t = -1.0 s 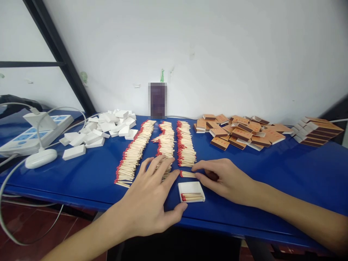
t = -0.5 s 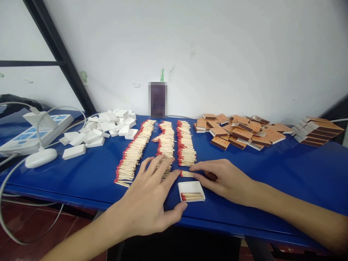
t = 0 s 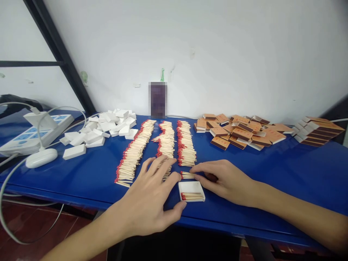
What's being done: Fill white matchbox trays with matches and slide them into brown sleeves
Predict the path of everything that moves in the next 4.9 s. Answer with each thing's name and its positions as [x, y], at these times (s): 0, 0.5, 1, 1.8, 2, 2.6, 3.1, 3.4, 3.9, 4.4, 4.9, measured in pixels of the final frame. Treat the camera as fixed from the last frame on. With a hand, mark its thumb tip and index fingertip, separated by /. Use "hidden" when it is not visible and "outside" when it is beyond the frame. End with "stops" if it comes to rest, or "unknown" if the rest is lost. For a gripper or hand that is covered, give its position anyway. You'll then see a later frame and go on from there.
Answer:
left hand: [182, 200]/[181, 183] [181, 202]/[181, 185] [182, 204]/[182, 173] [184, 203]/[182, 172] [183, 203]/[182, 173] [184, 203]/[181, 171] [183, 203]/[182, 178] [183, 202]/[183, 178] [184, 202]/[180, 173] stops
right hand: [195, 176]/[190, 179] [195, 177]/[193, 180] [198, 170]/[189, 168] [197, 172]/[190, 175] [198, 174]/[191, 178] [197, 175]/[186, 174] [197, 176]/[186, 174] [198, 175]/[187, 173] [198, 175]/[187, 172] [198, 175]/[188, 174] [198, 172]/[187, 168]

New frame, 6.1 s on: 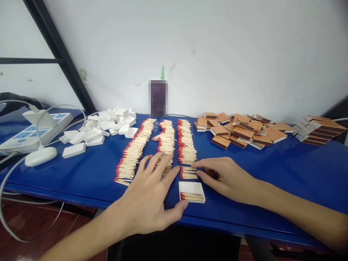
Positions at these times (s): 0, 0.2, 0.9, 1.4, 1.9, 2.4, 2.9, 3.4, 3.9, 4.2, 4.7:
right hand: [198, 171]/[192, 174] [198, 171]/[193, 176] [195, 177]/[189, 170] [193, 175]/[190, 175] [194, 175]/[190, 174] stops

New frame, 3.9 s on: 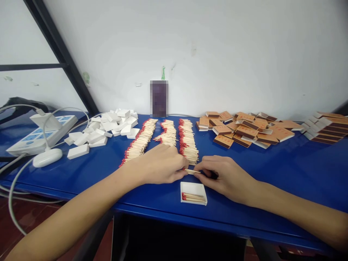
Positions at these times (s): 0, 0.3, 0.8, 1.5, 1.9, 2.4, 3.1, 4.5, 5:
white matchbox tray: [194, 193] [194, 193] [194, 193] [194, 193] [194, 193] [194, 193] [194, 193] [201, 199] [202, 201]
small bunch of red-tipped matches: [191, 172] [192, 172] [192, 171] [192, 170] [192, 170] [193, 170] [193, 192] hidden hidden
left hand: [183, 171]/[178, 172] [182, 170]/[178, 170] [184, 171]/[179, 168] [183, 170]/[178, 169] [182, 169]/[178, 169] [182, 171]/[178, 173] [185, 171]/[176, 173] [193, 177]/[188, 177] [189, 178]/[184, 181]
right hand: [196, 172]/[196, 177] [196, 173]/[196, 177] [196, 173]/[198, 177] [197, 172]/[198, 177] [196, 171]/[196, 176] [197, 172]/[199, 178] [203, 196]/[203, 202] [210, 205]/[215, 204] [213, 209]/[219, 206]

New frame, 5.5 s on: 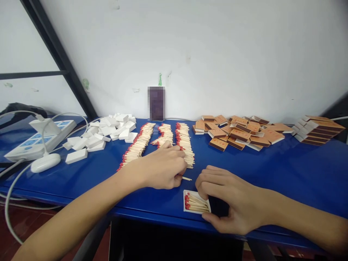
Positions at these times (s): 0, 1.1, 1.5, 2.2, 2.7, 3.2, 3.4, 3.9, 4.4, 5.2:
white matchbox tray: [197, 202] [192, 188] [192, 187] [190, 188] [189, 187] [193, 195] [193, 199] [192, 205] stops
small bunch of red-tipped matches: hidden hidden hidden hidden hidden [185, 169] [184, 171] [185, 177] stops
left hand: [178, 176]/[177, 180] [188, 182]/[187, 183] [182, 213]/[181, 213] [176, 195]/[181, 194] [179, 194]/[180, 195] [182, 198]/[187, 193] [180, 205]/[187, 197] [179, 214]/[187, 197] [180, 212]/[180, 191] [181, 209]/[179, 195]
right hand: [205, 211]/[211, 206] [198, 194]/[195, 185] [198, 195]/[187, 187] [195, 168]/[187, 164] [188, 166]/[185, 165] [187, 171]/[189, 173] [188, 173]/[189, 175] [192, 178]/[193, 182] [193, 177]/[195, 182] [194, 178]/[192, 182]

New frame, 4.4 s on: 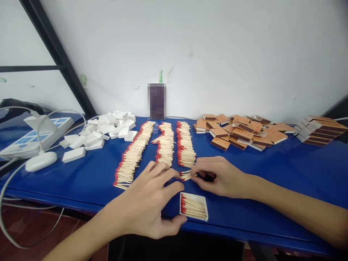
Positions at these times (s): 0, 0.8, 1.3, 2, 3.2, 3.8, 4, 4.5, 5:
right hand: [195, 177]/[197, 182] [197, 178]/[194, 183] [196, 180]/[191, 185] [194, 180]/[191, 184] [193, 177]/[193, 181] [190, 175]/[193, 179] [191, 176]/[193, 181] [193, 175]/[192, 179] [194, 175]/[190, 178]

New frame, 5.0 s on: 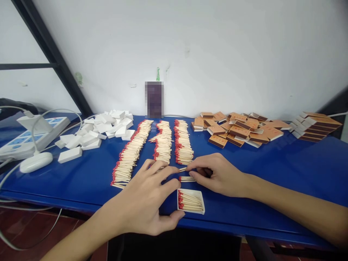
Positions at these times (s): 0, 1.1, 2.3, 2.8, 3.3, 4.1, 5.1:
right hand: [191, 173]/[187, 176] [191, 174]/[191, 180] [191, 165]/[188, 168] [193, 169]/[189, 172] [193, 171]/[189, 175] [190, 166]/[186, 168] [194, 170]/[193, 174]

